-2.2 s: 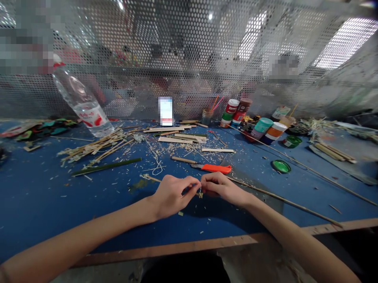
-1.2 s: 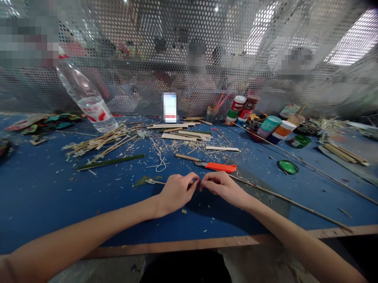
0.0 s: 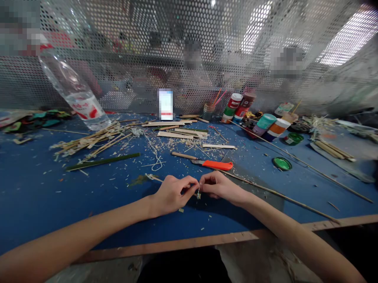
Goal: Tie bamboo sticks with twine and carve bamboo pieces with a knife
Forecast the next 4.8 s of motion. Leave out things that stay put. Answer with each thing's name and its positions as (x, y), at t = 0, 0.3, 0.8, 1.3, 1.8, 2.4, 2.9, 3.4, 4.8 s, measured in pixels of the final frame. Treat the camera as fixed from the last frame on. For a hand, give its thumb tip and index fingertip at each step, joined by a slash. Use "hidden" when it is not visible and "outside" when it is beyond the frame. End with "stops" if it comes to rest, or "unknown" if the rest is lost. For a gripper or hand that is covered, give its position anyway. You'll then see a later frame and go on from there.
right hand: (197, 191)/(202, 193) (197, 187)/(202, 189) (194, 182)/(198, 185) (192, 186)/(196, 187) (194, 187)/(199, 177) (195, 180)/(197, 180) (193, 184)/(200, 183) (196, 179)/(199, 178) (194, 184)/(196, 176)

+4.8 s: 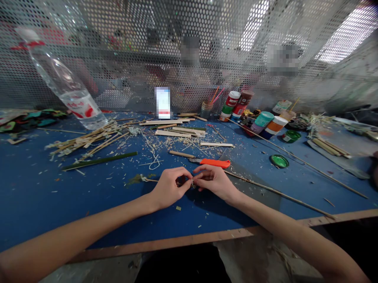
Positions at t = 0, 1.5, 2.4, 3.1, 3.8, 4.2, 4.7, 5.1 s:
right hand: (191, 183)/(193, 174) (195, 185)/(192, 179) (199, 184)/(192, 182) (197, 183)/(194, 184) (198, 190)/(198, 190) (199, 189)/(198, 190) (200, 188)/(198, 191) (198, 186)/(198, 191)

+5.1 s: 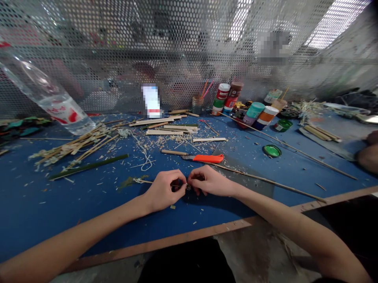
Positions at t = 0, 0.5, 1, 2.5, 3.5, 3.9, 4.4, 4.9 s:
left hand: (185, 185)/(186, 188) (187, 185)/(188, 189) (187, 187)/(190, 190) (181, 180)/(183, 184) (179, 175)/(181, 180) (177, 172)/(181, 175) (181, 175)/(184, 179) (176, 170)/(180, 175)
right hand: (190, 183)/(191, 189) (190, 185)/(191, 192) (191, 188)/(192, 195) (194, 186)/(193, 187) (194, 183)/(195, 186) (192, 181)/(193, 177) (192, 177)/(193, 181) (191, 177)/(192, 177)

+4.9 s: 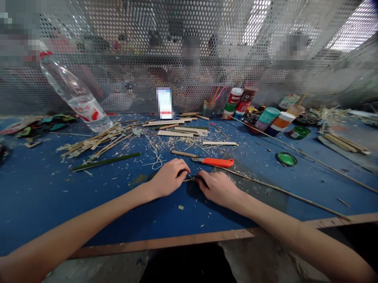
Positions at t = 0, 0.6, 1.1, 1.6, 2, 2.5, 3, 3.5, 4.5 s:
thin bamboo stick with twine-tied ends: (172, 179) (170, 177) (170, 176) (171, 176) (170, 178) (171, 194) (175, 200) (183, 205) (228, 171)
left hand: (186, 171)/(189, 176) (188, 174)/(190, 178) (189, 173)/(188, 178) (188, 172)/(190, 178) (190, 173)/(190, 177) (186, 174)/(187, 178) (189, 176)/(193, 176) (191, 174)/(192, 176) (194, 178)/(196, 176)

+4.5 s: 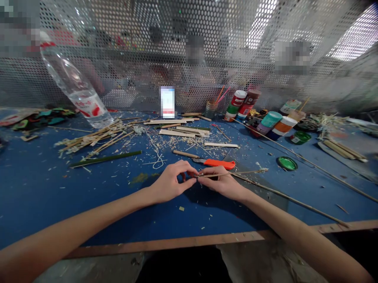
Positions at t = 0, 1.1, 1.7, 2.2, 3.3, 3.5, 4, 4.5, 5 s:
thin bamboo stick with twine-tied ends: (232, 174) (204, 149) (199, 153) (206, 159) (199, 165) (195, 164) (199, 166) stops
left hand: (196, 179)/(199, 177) (198, 178)/(197, 180) (198, 180)/(195, 181) (198, 182)/(201, 179) (200, 186)/(198, 186) (200, 183)/(193, 189) (193, 180)/(190, 187) (191, 188)/(186, 191) (186, 185)/(183, 191)
right hand: (197, 180)/(197, 183) (201, 179)/(196, 178) (200, 177)/(197, 184) (203, 180)/(201, 185) (205, 185)/(203, 190) (204, 182)/(202, 186) (205, 185)/(203, 189) (201, 194)/(205, 196) (203, 193)/(205, 196)

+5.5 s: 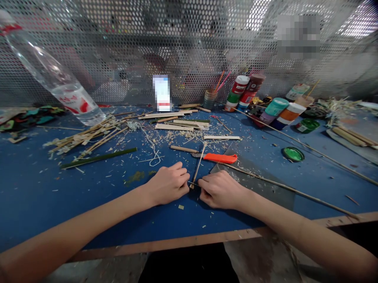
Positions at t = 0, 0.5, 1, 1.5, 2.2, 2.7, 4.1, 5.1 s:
thin bamboo stick with twine-tied ends: (199, 164) (200, 164) (200, 163) (198, 161) (174, 170) (174, 177) (170, 178) (166, 179)
left hand: (184, 179)/(181, 187) (185, 181)/(190, 183) (190, 181)/(189, 186) (186, 177)/(197, 174) (193, 176)/(194, 176) (194, 177)/(195, 183) (193, 179)/(194, 187) (194, 175)/(190, 188)
right hand: (204, 189)/(207, 192) (203, 185)/(202, 183) (199, 184)/(202, 188) (201, 181)/(200, 183) (200, 180)/(201, 180) (202, 185)/(199, 183) (202, 183)/(198, 184) (202, 181)/(194, 174)

